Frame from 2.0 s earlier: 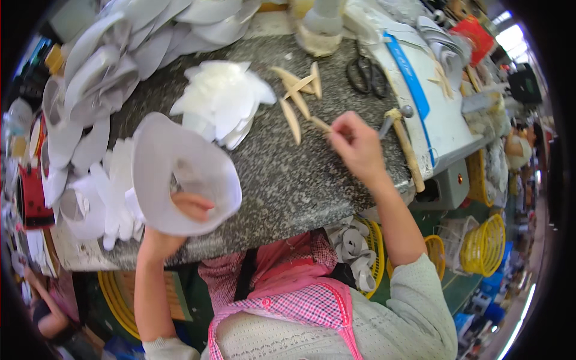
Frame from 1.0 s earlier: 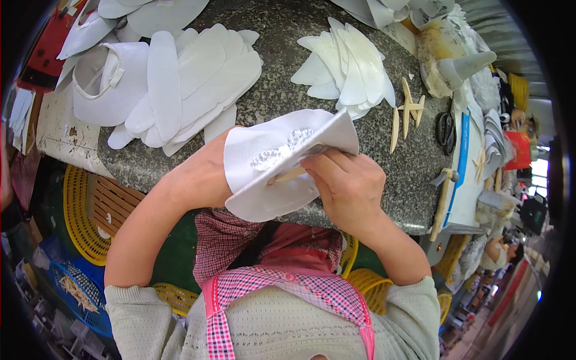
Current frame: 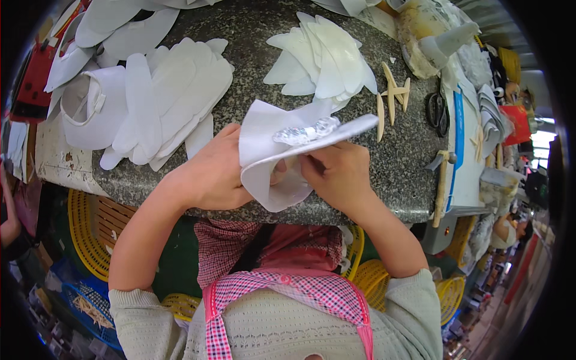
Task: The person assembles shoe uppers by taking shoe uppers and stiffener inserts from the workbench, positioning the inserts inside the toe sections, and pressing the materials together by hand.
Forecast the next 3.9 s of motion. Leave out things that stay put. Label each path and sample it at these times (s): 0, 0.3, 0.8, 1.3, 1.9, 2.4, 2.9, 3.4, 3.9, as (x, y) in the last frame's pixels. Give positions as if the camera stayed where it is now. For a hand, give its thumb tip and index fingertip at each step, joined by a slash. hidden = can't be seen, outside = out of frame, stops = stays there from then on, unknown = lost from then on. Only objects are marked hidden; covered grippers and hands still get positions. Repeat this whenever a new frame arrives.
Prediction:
white shoe upper with glitter bow: (288, 151) (298, 159) (298, 152) (290, 143) (343, 130) (383, 167) (372, 179) (371, 175) (357, 180)
left hand: (260, 190)/(281, 170) (256, 190)/(277, 170) (257, 188)/(282, 169) (269, 187)/(273, 175) (323, 169)/(326, 147) (374, 231)/(385, 201) (341, 229)/(350, 212) (326, 210)/(325, 194) (321, 220)/(317, 210)
right hand: (305, 156)/(302, 152) (305, 160)/(306, 150) (303, 151)/(306, 145) (309, 165)/(309, 154) (334, 212)/(330, 165) (387, 218)/(375, 158) (402, 189)/(375, 148) (340, 201)/(359, 179) (360, 193)/(362, 176)

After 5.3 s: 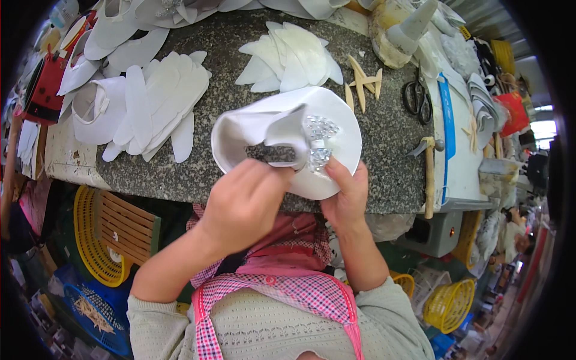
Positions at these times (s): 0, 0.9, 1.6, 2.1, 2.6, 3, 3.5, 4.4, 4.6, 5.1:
white shoe upper with glitter bow: (290, 139) (294, 157) (302, 169) (301, 164) (301, 172) (301, 172) (308, 155) (319, 186) (312, 131) (292, 143)
left hand: (287, 188)/(286, 177) (285, 207)/(287, 185) (289, 205)/(285, 200) (296, 159)/(295, 168) (303, 169)/(290, 170) (302, 152)/(295, 159) (313, 194)/(307, 171) (289, 235)/(300, 214) (266, 177)/(281, 159) (264, 185)/(280, 161)
right hand: (328, 161)/(324, 140) (326, 179)/(313, 150) (337, 175)/(320, 154) (323, 188)/(315, 146) (328, 205)/(318, 164) (320, 208)/(312, 171) (333, 189)/(324, 152) (326, 232)/(339, 226) (332, 180)/(333, 169) (312, 194)/(307, 166)

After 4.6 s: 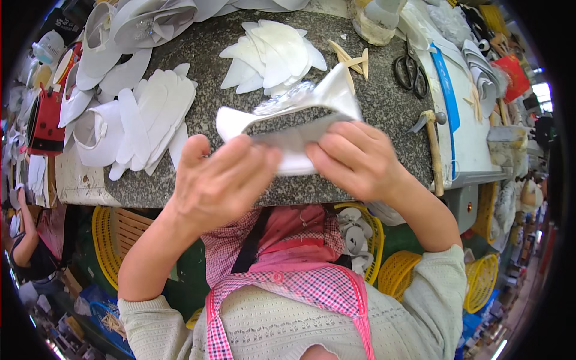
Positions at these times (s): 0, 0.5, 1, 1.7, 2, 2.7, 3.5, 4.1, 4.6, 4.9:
white shoe upper with glitter bow: (292, 124) (282, 139) (298, 122) (318, 120) (271, 120) (249, 137) (260, 118) (255, 124) (254, 132) (251, 127)
left hand: (255, 176)/(266, 157) (261, 184)/(273, 159) (283, 170)/(279, 162) (296, 184)/(291, 166) (288, 173)/(286, 147) (229, 207)/(237, 171) (253, 178)/(259, 161) (253, 168)/(250, 157) (222, 173)/(228, 153) (209, 178)/(224, 158)
right hand: (322, 170)/(320, 159) (311, 186)/(300, 159) (326, 167)/(305, 143) (364, 92)/(346, 92) (302, 169)/(291, 153) (302, 162)/(297, 154) (291, 161)/(287, 149) (284, 168)/(280, 158) (283, 197)/(269, 163) (247, 207)/(229, 146)

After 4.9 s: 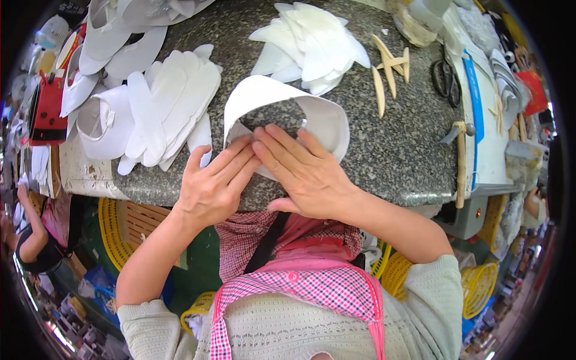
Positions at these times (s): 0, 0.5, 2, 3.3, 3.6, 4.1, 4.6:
white shoe upper with glitter bow: (286, 121) (285, 129) (360, 217) (382, 272) hidden hidden hidden
nested bunch of white shoe uppers: (162, 11) (162, 11) (162, 11) (162, 11) (162, 11) outside outside
left hand: (235, 175)/(253, 155) (234, 174)/(253, 157) (344, 208)/(345, 201) (367, 217)/(374, 207) (240, 54)/(237, 17) outside outside
right hand: (275, 208)/(261, 142) (340, 210)/(321, 167) (403, 189)/(389, 189) (391, 252)/(395, 246) (374, 202)/(379, 185) outside outside

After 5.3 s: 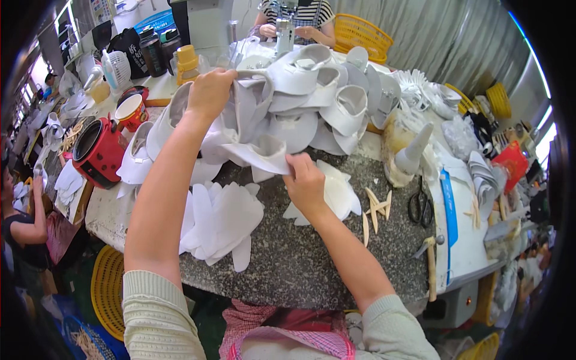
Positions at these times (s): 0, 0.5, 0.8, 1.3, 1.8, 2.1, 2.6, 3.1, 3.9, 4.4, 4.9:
white shoe upper with small tabs: (259, 155) (225, 149) (227, 157) (264, 220) (245, 233) (314, 263) (322, 271) (323, 258) (324, 251) (332, 245) (333, 242)
nested bunch of white shoe uppers: (245, 103) (234, 113) (228, 109) (228, 116) (236, 146) stops
left hand: (225, 84)/(234, 79) (269, 149)/(266, 133) (272, 155)/(265, 148) (282, 255)/(267, 257) (292, 270)/(289, 257) (280, 287)/(271, 257) (285, 282)/(298, 262) (301, 277)/(302, 262) (302, 277)/(305, 268) (302, 273)/(304, 264) (300, 268)/(300, 265)
right hand: (286, 170)/(289, 159) (266, 112)/(263, 100) (243, 121)/(245, 77) (244, 118)/(248, 73) (316, 249)/(281, 206) (359, 259)/(329, 219) (393, 295)/(334, 250) (359, 277)/(333, 253) (315, 276)/(320, 263) stops

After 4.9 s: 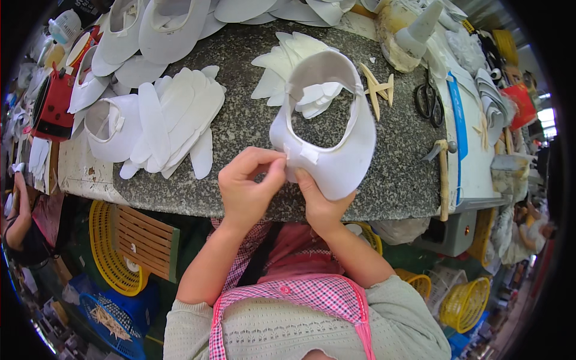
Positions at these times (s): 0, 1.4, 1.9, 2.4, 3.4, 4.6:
left hand: (279, 164)/(280, 160) (272, 163)/(276, 157) (281, 162)/(282, 158) (281, 160)/(282, 148) (291, 174)/(293, 157) (292, 171)/(292, 161)
right hand: (299, 170)/(308, 155) (292, 181)/(295, 159) (296, 178)/(302, 158) (302, 170)/(310, 149) (315, 168)/(325, 147) (311, 171)/(318, 151)

